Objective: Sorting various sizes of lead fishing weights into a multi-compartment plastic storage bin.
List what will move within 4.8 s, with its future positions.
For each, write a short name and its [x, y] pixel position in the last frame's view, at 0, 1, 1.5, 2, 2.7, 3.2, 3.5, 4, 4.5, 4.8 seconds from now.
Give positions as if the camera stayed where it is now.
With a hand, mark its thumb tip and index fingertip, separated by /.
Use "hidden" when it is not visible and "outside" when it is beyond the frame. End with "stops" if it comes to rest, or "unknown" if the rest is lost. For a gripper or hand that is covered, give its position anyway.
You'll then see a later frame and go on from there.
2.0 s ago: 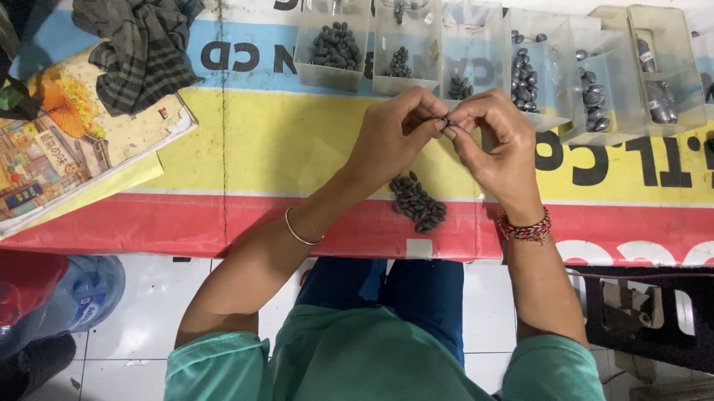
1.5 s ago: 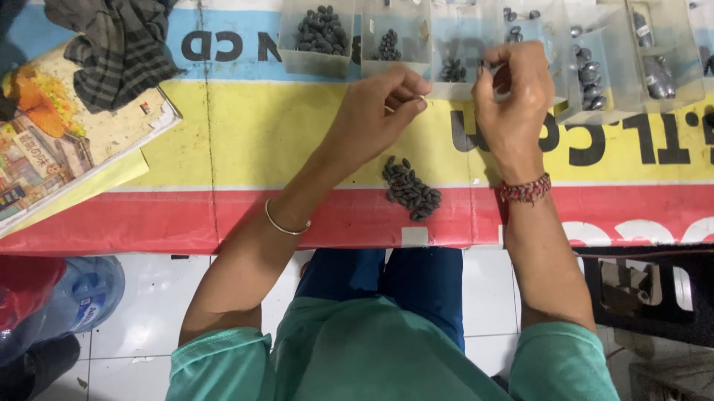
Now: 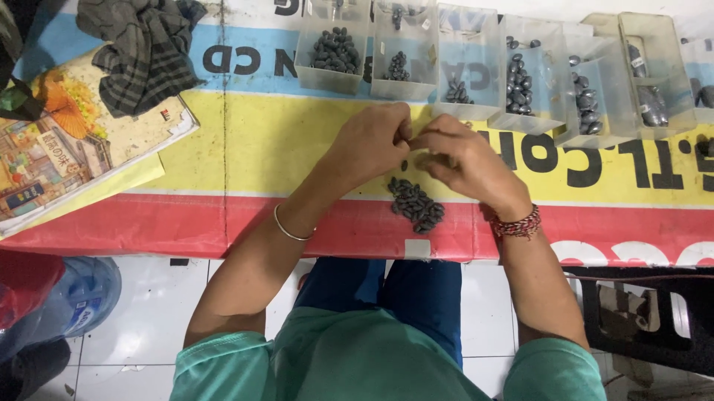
small oval lead weight: [404, 165] [447, 124] [449, 126] [453, 126] [476, 82] [463, 64] [455, 53] stops
left hand: [402, 140]/[403, 137] [439, 125]/[442, 114] [440, 121]/[450, 113] [444, 126]/[451, 115] [427, 157]/[429, 152] [400, 152]/[398, 151] [391, 137]/[389, 147] [421, 127]/[427, 125] [439, 126]/[443, 119] [440, 129]/[439, 120]
right hand: [417, 162]/[408, 153] [445, 133]/[455, 119] [448, 133]/[457, 123] [453, 132]/[464, 121] [486, 79]/[486, 82] [417, 169]/[413, 165] [406, 181]/[402, 177] [437, 140]/[439, 127] [444, 130]/[451, 116] [445, 134]/[457, 122]

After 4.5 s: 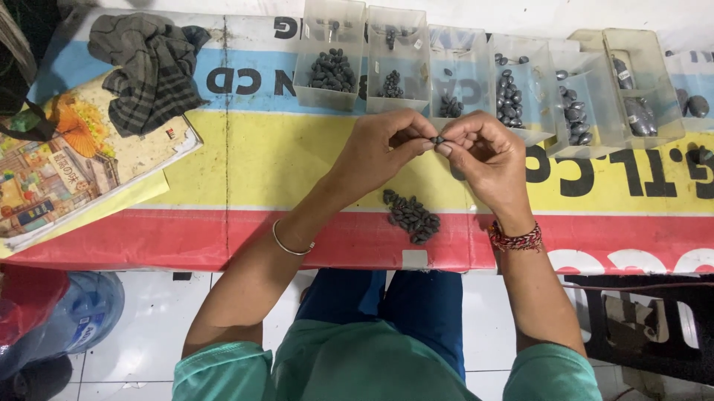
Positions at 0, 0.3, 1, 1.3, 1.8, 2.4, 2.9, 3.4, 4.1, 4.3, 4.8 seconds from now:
small oval lead weight: [438, 140] [439, 141] [443, 143] [436, 145] [436, 137] [461, 113] hidden hidden hidden hidden hidden
small oval lead weight: hidden hidden hidden hidden hidden [389, 196] [389, 191] [372, 187] [372, 187] [372, 187] [392, 166]
left hand: [432, 142]/[436, 135] [433, 144]/[432, 136] [435, 146]/[432, 139] [431, 141]/[438, 138] [426, 136]/[440, 106] [400, 178]/[401, 178] [387, 199]/[389, 191] [383, 170]/[386, 168] [373, 161]/[369, 164] [373, 168]/[370, 169] [374, 152]/[372, 153]
right hand: [437, 145]/[444, 132] [438, 149]/[449, 137] [443, 146]/[449, 136] [432, 154]/[442, 143] [442, 131]/[438, 129] [471, 106]/[469, 115] [410, 185]/[408, 185] [411, 181]/[406, 178] [383, 189]/[382, 186] [382, 190]/[379, 184] [371, 190]/[369, 189]

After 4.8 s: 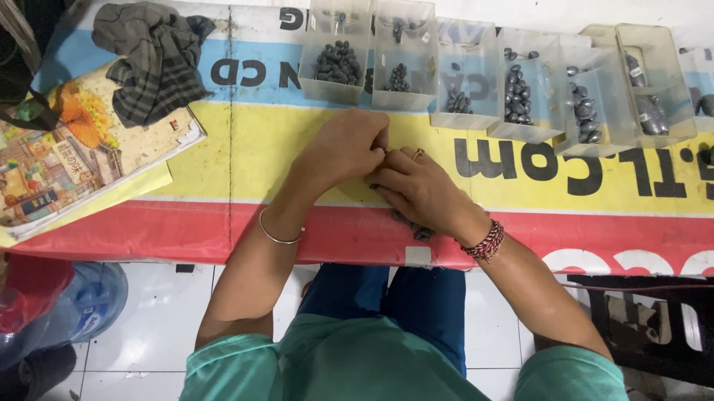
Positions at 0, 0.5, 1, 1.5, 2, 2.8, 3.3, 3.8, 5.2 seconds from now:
small oval lead weight: [398, 161] [423, 136] [436, 135] [436, 137] [439, 135] hidden hidden hidden hidden
left hand: [379, 147]/[377, 148] [413, 138]/[424, 119] [425, 135]/[439, 111] [431, 140]/[441, 124] [434, 132]/[436, 125] [448, 348]/[463, 333] outside outside [439, 138]/[439, 130]
right hand: [376, 186]/[373, 184] [424, 144]/[427, 129] [443, 140]/[448, 127] [440, 142]/[452, 136] [436, 133]/[443, 130] [487, 103]/[486, 100] [404, 199]/[396, 194] [404, 195]/[396, 193] [467, 132]/[468, 116]

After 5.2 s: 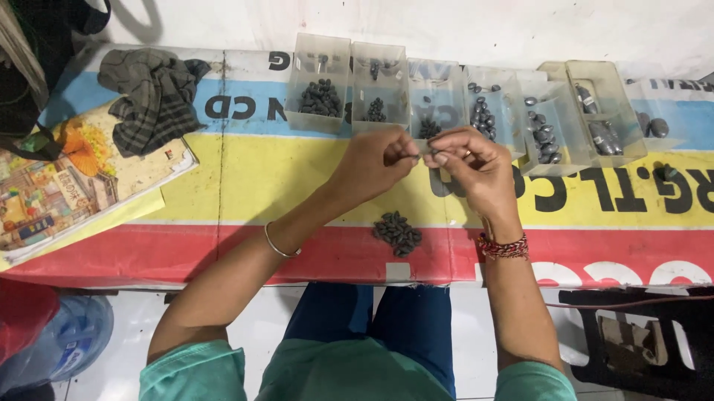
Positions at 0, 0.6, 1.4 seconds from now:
left hand: [412, 162]/[412, 155] [436, 149]/[440, 136] [432, 151]/[435, 144]
right hand: [436, 156]/[434, 142] [447, 151]/[459, 143] [438, 154]/[449, 149]

